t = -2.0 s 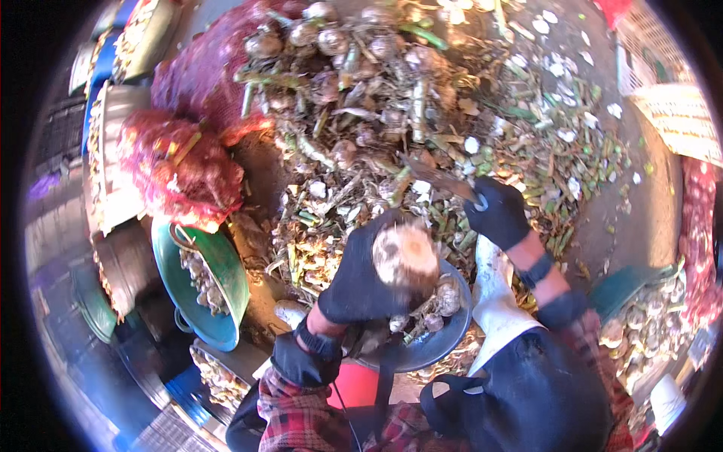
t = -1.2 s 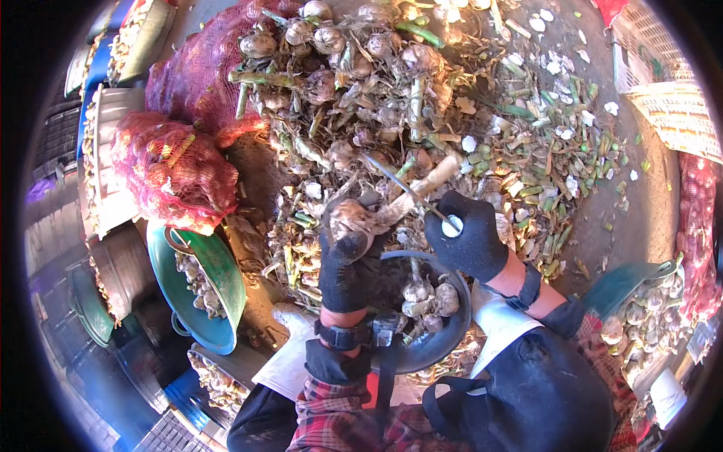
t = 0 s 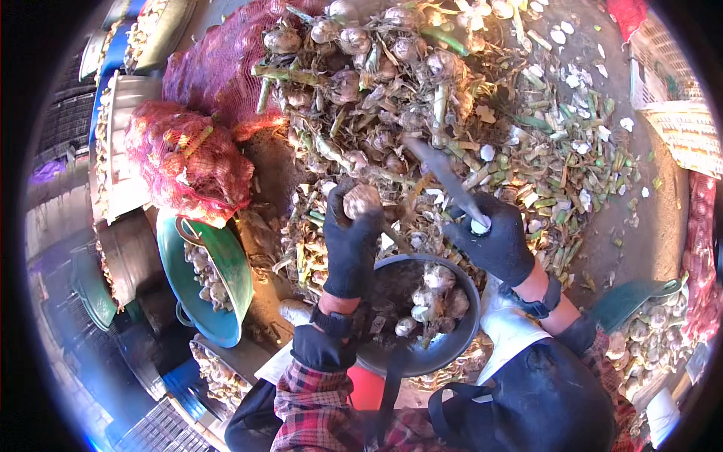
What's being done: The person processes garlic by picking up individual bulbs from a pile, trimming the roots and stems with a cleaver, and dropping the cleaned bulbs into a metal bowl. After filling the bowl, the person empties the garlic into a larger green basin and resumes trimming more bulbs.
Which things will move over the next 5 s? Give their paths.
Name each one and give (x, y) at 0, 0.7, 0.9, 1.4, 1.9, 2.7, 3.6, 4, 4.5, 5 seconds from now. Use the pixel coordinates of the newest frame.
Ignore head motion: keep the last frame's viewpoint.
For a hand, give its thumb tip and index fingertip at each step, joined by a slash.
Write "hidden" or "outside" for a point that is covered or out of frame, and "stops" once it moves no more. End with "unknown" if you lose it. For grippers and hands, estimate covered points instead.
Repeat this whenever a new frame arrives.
steel cleaver: (438, 172) (428, 195) (435, 179) (408, 205) (376, 297) (389, 265) (414, 199) (384, 176) (387, 192) (387, 271)
small garlic bulb: (363, 202) (418, 258) (356, 212) (398, 304) hidden hidden hidden hidden hidden hidden
garlic bulb with stalk: hidden (432, 167) (432, 167) (432, 167) (413, 211) (395, 222) (354, 235) (427, 308) hidden hidden
left hand: (372, 206)/(365, 186) (443, 277)/(433, 250) (391, 218)/(367, 189) (418, 330)/(427, 297) (400, 238)/(413, 244) (408, 238)/(388, 201) (351, 233)/(362, 223) (397, 295)/(392, 263) (352, 193)/(355, 199) (340, 185)/(358, 186)
right hand: (447, 229)/(457, 217) (466, 215)/(473, 206) (464, 212)/(471, 208) (439, 220)/(446, 213) (416, 284)/(414, 265) (444, 255)/(449, 237) (431, 229)/(439, 223) (420, 189)/(423, 178) (418, 215)/(422, 200) (430, 268)/(431, 256)

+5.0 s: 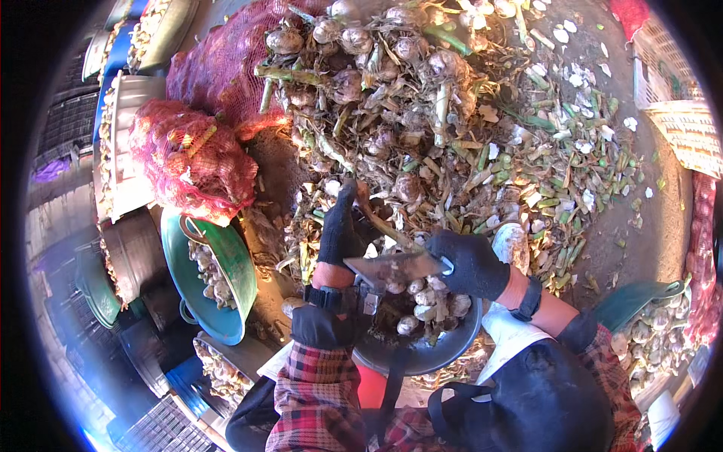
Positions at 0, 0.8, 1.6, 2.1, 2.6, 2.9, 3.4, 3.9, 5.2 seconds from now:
steel cleaver: (393, 269) (388, 261) (411, 181) (446, 187) (440, 178) (398, 235) (470, 162) (430, 183) (407, 239)
garlic bulb with long green stalk: (357, 194) (406, 208) (351, 211) (455, 302) hidden hidden hidden hidden hidden
garlic bulb with stalk: (408, 188) (408, 188) (408, 188) (408, 188) (414, 179) (413, 191) (428, 226) (378, 208) hidden
large garlic bulb with thick stalk: (445, 64) (445, 64) (445, 64) (445, 64) (445, 64) (445, 64) (445, 64) (445, 64) (421, 196)
left hand: (347, 184)/(365, 185) (396, 263)/(401, 231) (360, 215)/(357, 190) (413, 238)/(408, 199) (433, 201)/(416, 158) (423, 241)/(402, 171) (449, 265)/(436, 198) (377, 212)/(386, 198) (436, 228)/(401, 173)
right hand: (435, 267)/(436, 255) (462, 243)/(471, 223) (440, 218)/(448, 218) (458, 208)/(467, 209) (472, 212)/(480, 206) (456, 235)/(468, 219) (494, 194)/(501, 192) (449, 208)/(455, 208) (473, 244)/(485, 228)

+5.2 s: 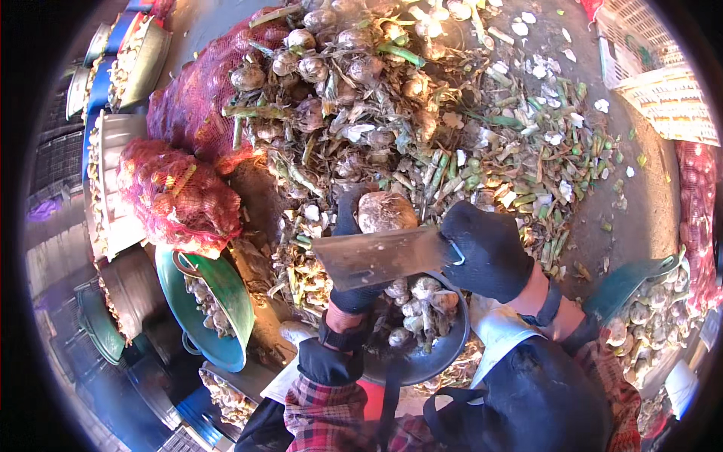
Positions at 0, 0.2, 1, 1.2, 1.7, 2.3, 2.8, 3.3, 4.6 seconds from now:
steel cleaver: (378, 257) (381, 265) (399, 215) (429, 169) (417, 195) (372, 11) (318, 45) (455, 82) (483, 151)
large garlic bulb with thick stalk: (386, 214) (388, 218) (390, 255) (330, 227) (384, 264) (413, 284) (413, 284) hidden hidden
bunch of untrimmed garlic: (300, 79) (300, 79) (300, 79) (300, 79) (300, 79) (284, 73) (289, 77) (398, 105) (403, 100)
left hand: (405, 243)/(366, 193) (413, 260)/(378, 206) (414, 277)/(401, 236) (361, 236)/(337, 203) (388, 307)/(404, 251) (255, 92)/(224, 79) (281, 101)/(251, 79) (443, 172)/(448, 139) (408, 164)/(381, 132)
right hand: (445, 254)/(453, 236) (442, 249)/(450, 232) (443, 232)/(448, 219) (451, 211)/(459, 211) (435, 221)/(441, 224) (400, 54)/(408, 43) (355, 66)/(351, 44) (477, 116)/(480, 99) (510, 195)/(518, 181)

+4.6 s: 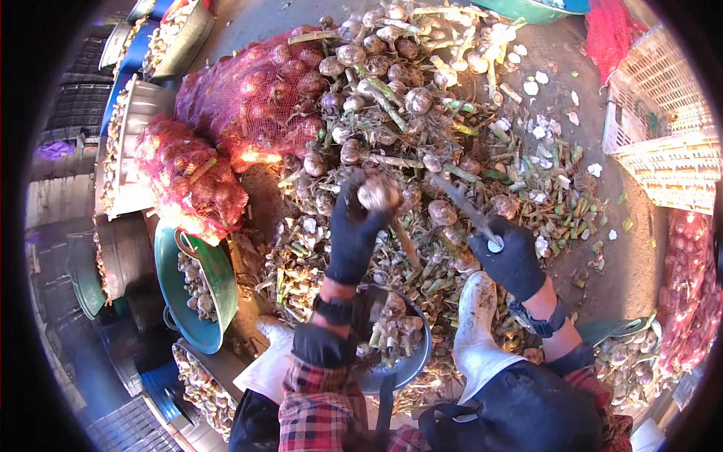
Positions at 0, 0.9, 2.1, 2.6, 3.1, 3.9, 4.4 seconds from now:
steel cleaver: (458, 201) (458, 210) (477, 223) (406, 270) (404, 289) (449, 219) (409, 245)
garlic bulb with stalk: (378, 194) (426, 280) hidden hidden hidden hidden hidden
garlic bulb with green stalk: (443, 212) (443, 212) (424, 252) (385, 243) (405, 264) (341, 256) (387, 274)
left hand: (389, 204)/(373, 173) (436, 301)/(439, 263) (417, 252)/(418, 244) (407, 255)/(374, 211) (419, 285)/(400, 250) (338, 248)/(337, 240) (381, 277)/(394, 265)
right hand: (474, 242)/(484, 231) (476, 238)/(483, 231) (429, 268)/(443, 257) (448, 280)/(455, 263) (438, 278)/(444, 259) (439, 252)/(448, 253) (434, 268)/(442, 260)

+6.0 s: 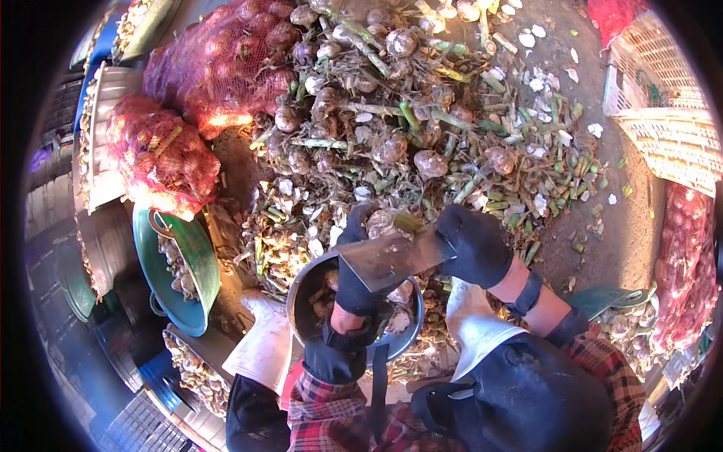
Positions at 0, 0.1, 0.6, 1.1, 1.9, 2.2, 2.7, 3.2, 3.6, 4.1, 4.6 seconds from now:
steel cleaver: (392, 258) (397, 258) (371, 271) (376, 266) (416, 201) (403, 147) (429, 149) (381, 261) (400, 211) (432, 180) (409, 198)
garlic bulb with thick stalk: (386, 225) (385, 233) (367, 237) (366, 249) (349, 241) (348, 310) hidden hidden hidden hidden hidden
round garlic bulb with dry stalk: (430, 164) (430, 164) (430, 164) (430, 164) (430, 164) (425, 173) (416, 189) (393, 212) (406, 249) (333, 226) (343, 227)
left hand: (404, 261)/(387, 221) (414, 267)/(398, 235) (399, 262)/(372, 222) (400, 277)/(365, 233) (337, 258)/(356, 229) (341, 295)/(330, 266) (419, 197)/(406, 179) (412, 232)/(381, 183) (425, 283)/(406, 230) (369, 237)/(327, 202) (358, 232)/(363, 217)
right hand: (433, 254)/(434, 233) (434, 249)/(433, 228) (421, 261)/(425, 241) (413, 251)/(414, 232) (427, 229)/(433, 225) (425, 177)/(440, 164) (424, 206)/(438, 179) (441, 247)/(448, 230) (446, 221)/(450, 210) (449, 212)/(457, 213) (424, 228)/(435, 221)

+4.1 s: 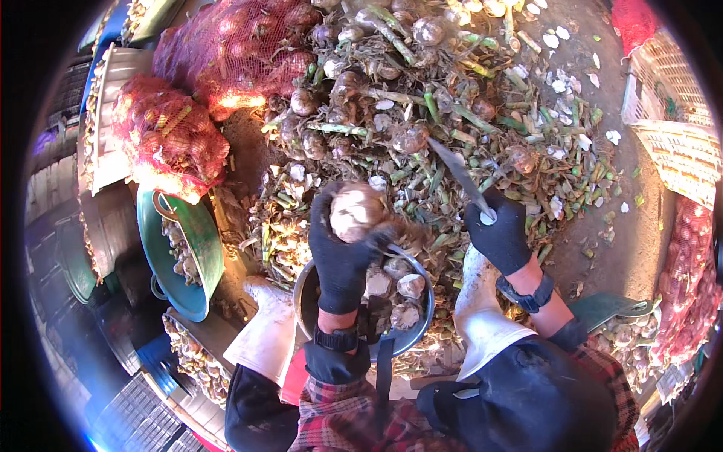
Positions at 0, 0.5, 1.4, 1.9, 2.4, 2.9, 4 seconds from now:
steel cleaver: (456, 173) (434, 189) (508, 121) (408, 246) (434, 188) (419, 187) (443, 132)
pinkish garlic bulb: (521, 158) (521, 158) (506, 164) (421, 204) (430, 248) (356, 222) hidden
large brownish garlic bulb: (409, 138) (409, 138) (409, 138) (409, 138) (409, 138) (409, 138) (392, 167)
left hand: (393, 226)/(350, 187) (381, 220)/(386, 205) (451, 221)/(428, 182) (433, 252)/(415, 203) (444, 264)/(432, 221) (367, 224)/(359, 204) (411, 186)/(374, 145)
right hand: (472, 206)/(479, 208) (448, 221)/(459, 214) (490, 184)/(513, 164) (461, 245)/(476, 226) (465, 221)/(472, 207) (439, 219)/(447, 219) (436, 197)/(443, 177)

